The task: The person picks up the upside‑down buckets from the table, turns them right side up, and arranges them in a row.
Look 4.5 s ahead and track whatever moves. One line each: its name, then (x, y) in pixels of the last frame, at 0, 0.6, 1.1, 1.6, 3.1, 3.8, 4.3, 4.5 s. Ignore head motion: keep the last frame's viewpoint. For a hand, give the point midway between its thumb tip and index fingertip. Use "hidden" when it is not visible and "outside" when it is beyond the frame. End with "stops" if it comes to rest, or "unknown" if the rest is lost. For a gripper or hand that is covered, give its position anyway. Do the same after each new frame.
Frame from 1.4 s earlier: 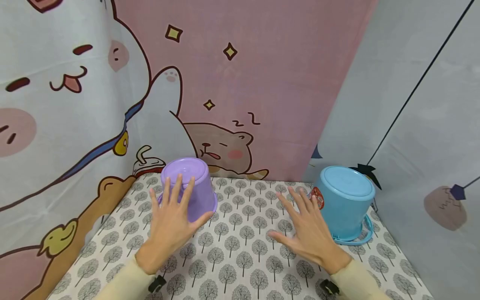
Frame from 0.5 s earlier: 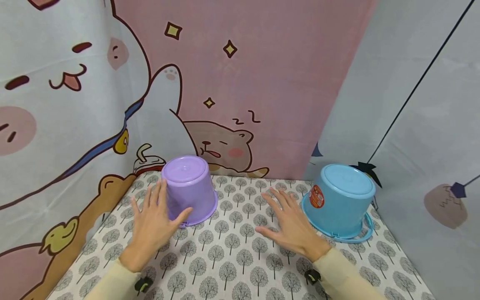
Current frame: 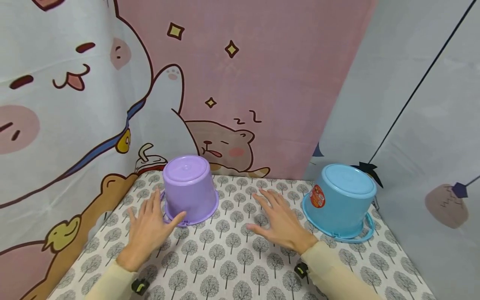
left hand: (175, 200) (171, 211) (169, 215) (171, 216) (170, 207) (176, 207) (178, 202) (177, 202)
right hand: (255, 209) (243, 208) (233, 205) (225, 202) (219, 205) (218, 204) (220, 198) (221, 196)

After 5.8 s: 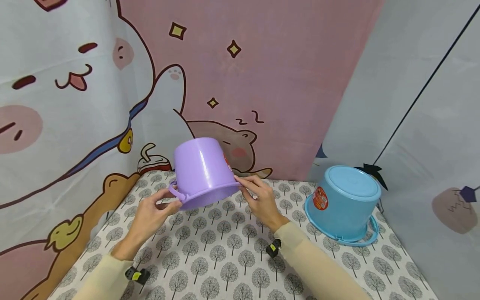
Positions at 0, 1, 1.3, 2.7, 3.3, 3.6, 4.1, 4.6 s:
purple plastic bucket: (204, 173) (211, 183) (211, 181) (208, 184) stops
left hand: (184, 196) (186, 196) (187, 193) (187, 189) (188, 189) (186, 188) (188, 189) (223, 200)
right hand: (242, 182) (247, 176) (246, 177) (242, 175) (242, 176) (243, 178) (254, 188) (274, 205)

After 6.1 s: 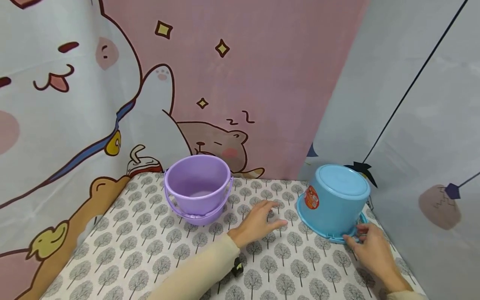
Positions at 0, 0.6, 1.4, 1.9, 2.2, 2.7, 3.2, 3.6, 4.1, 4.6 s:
blue plastic bucket with red sticker: (335, 203) (335, 203) (331, 199) (328, 193) (328, 191) (325, 187) (324, 185) (321, 182) (316, 187) (310, 184)
left hand: (290, 213) (304, 213) (308, 212) (307, 208) (305, 204) (300, 197) (297, 190) (290, 184) (285, 188) (286, 185)
right hand: (360, 231) (364, 230) (352, 223) (349, 219) (357, 217) (366, 218) (368, 213) (365, 211) (358, 214) (344, 207)

